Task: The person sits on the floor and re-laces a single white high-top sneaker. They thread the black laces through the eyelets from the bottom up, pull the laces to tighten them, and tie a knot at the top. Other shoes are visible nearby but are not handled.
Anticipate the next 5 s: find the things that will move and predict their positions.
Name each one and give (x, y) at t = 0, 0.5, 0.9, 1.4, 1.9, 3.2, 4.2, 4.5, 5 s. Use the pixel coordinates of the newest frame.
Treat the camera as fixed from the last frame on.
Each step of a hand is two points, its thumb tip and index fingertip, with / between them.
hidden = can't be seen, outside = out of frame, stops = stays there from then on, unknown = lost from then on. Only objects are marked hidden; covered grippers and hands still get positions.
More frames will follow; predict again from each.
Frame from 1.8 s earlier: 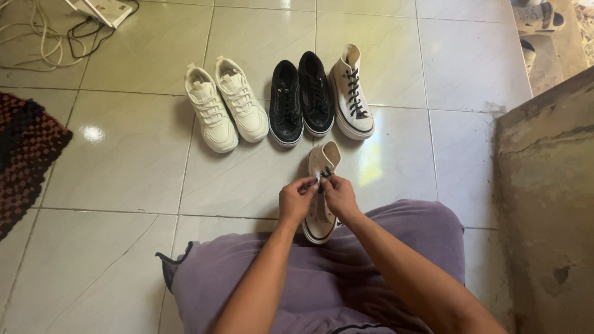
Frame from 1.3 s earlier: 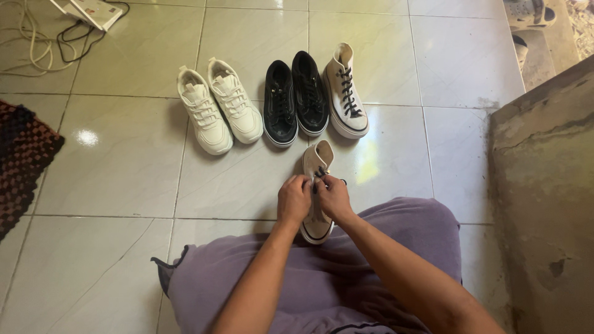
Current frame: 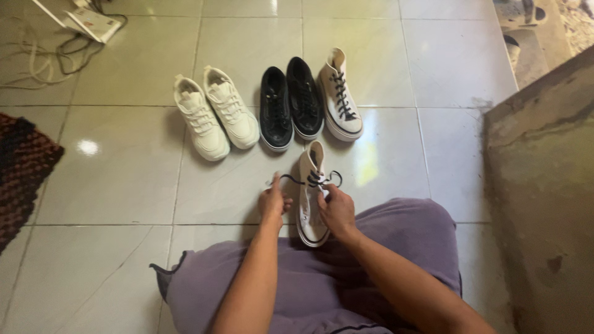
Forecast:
black shoelace: (311, 180) (308, 182) (310, 183) (302, 184) (305, 185) (315, 188) (399, 186) (355, 180) (348, 178)
left hand: (278, 180)/(284, 190) (260, 180)/(263, 184) (305, 183)/(309, 189) (295, 182)/(299, 189) (307, 189)/(301, 179) (320, 199)/(320, 199) (354, 193)/(351, 182) (347, 168)/(348, 167) (346, 171)/(345, 176)
right hand: (319, 192)/(323, 189) (324, 187)/(327, 189) (324, 189)/(327, 190) (324, 188)/(327, 190) (324, 186)/(328, 191) (321, 192)/(314, 205) (517, 145)/(515, 145) (375, 161)/(370, 161) (354, 173)/(352, 174)

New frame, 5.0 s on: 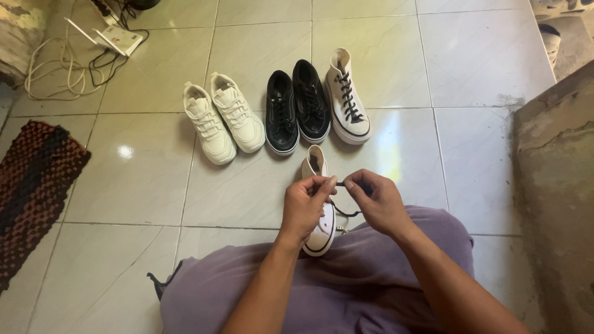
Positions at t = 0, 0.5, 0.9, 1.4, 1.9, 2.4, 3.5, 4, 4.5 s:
black shoelace: (340, 187) (332, 195) (318, 193) stops
left hand: (335, 180)/(337, 185) (329, 179)/(328, 188) (312, 206)/(310, 201) (317, 206)/(315, 199) (319, 205)/(316, 197) (322, 202)/(319, 196) (319, 200)/(318, 200) (314, 199)/(314, 196) (299, 208)/(299, 203)
right hand: (345, 183)/(345, 183) (337, 190)/(337, 185) (327, 210)/(323, 206) (327, 199)/(325, 192) (326, 198)/(325, 193) (328, 200)/(326, 193) (327, 198)/(325, 195) (322, 199)/(326, 194) (316, 207)/(313, 199)

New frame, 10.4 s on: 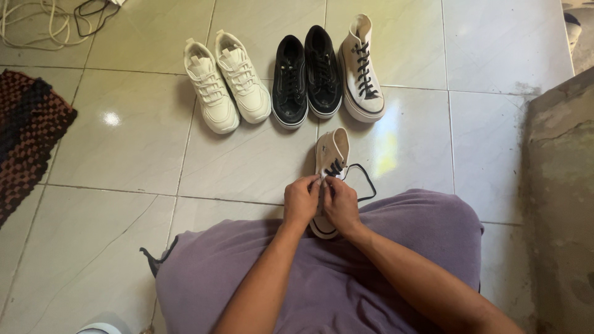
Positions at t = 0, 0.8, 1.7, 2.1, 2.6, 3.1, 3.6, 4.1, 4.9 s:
black shoelace: (338, 169) (337, 169) (331, 173) (322, 174) (332, 170) (325, 171) (317, 175) (322, 167) (313, 166)
left hand: (319, 180)/(317, 174) (308, 169)/(310, 167) (319, 183)/(317, 175) (269, 164)/(269, 161) (320, 179)/(316, 173) (285, 157)/(290, 160) (262, 157)/(266, 156) (322, 180)/(317, 176) (288, 137)/(295, 142)
right hand: (325, 183)/(325, 179) (320, 186)/(324, 179) (331, 187)/(342, 184) (335, 185)/(343, 183) (334, 183)/(340, 187) (333, 183)/(339, 187) (334, 183)/(339, 182) (332, 185)/(339, 188) (333, 182)/(335, 181)

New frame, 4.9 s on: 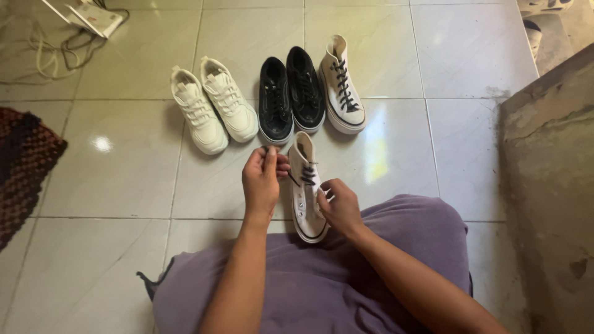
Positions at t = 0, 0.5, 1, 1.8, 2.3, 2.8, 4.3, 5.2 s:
black shoelace: (300, 176) (317, 154) (337, 173) (319, 185) (310, 184) stops
left hand: (274, 150)/(281, 155) (309, 157)/(311, 166) (299, 188)/(290, 192) (324, 207)/(318, 199) (315, 200)/(314, 194) (317, 200)/(315, 195) (316, 199)/(319, 198) (315, 199)/(314, 198)
right hand: (321, 190)/(323, 189) (355, 116)/(351, 113) (412, 117)/(415, 110) (344, 170)/(340, 165) (321, 194)/(322, 191) (321, 194)/(322, 193) stops

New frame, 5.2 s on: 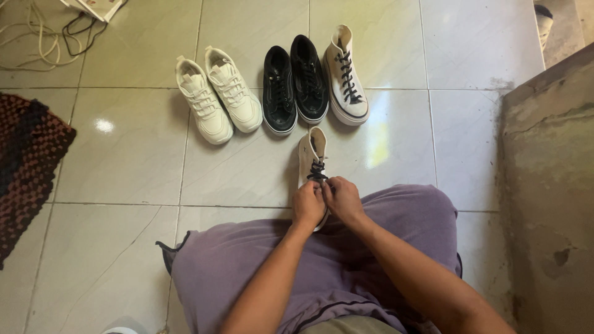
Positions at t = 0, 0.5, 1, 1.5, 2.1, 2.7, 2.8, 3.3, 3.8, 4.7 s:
left hand: (319, 188)/(318, 186) (309, 185)/(307, 180) (309, 188)/(308, 182) (308, 188)/(307, 184) (314, 192)/(304, 183) (302, 190)/(303, 184) (302, 190)/(303, 183) (304, 190)/(305, 184) (304, 190)/(306, 185) (307, 190)/(302, 178)
right hand: (324, 185)/(327, 185) (319, 188)/(315, 178) (317, 188)/(314, 185) (316, 191)/(313, 188) (320, 187)/(320, 183) (310, 190)/(309, 187) (310, 190)/(309, 187) (309, 188)/(309, 186) (311, 187)/(312, 188) (313, 185)/(314, 187)

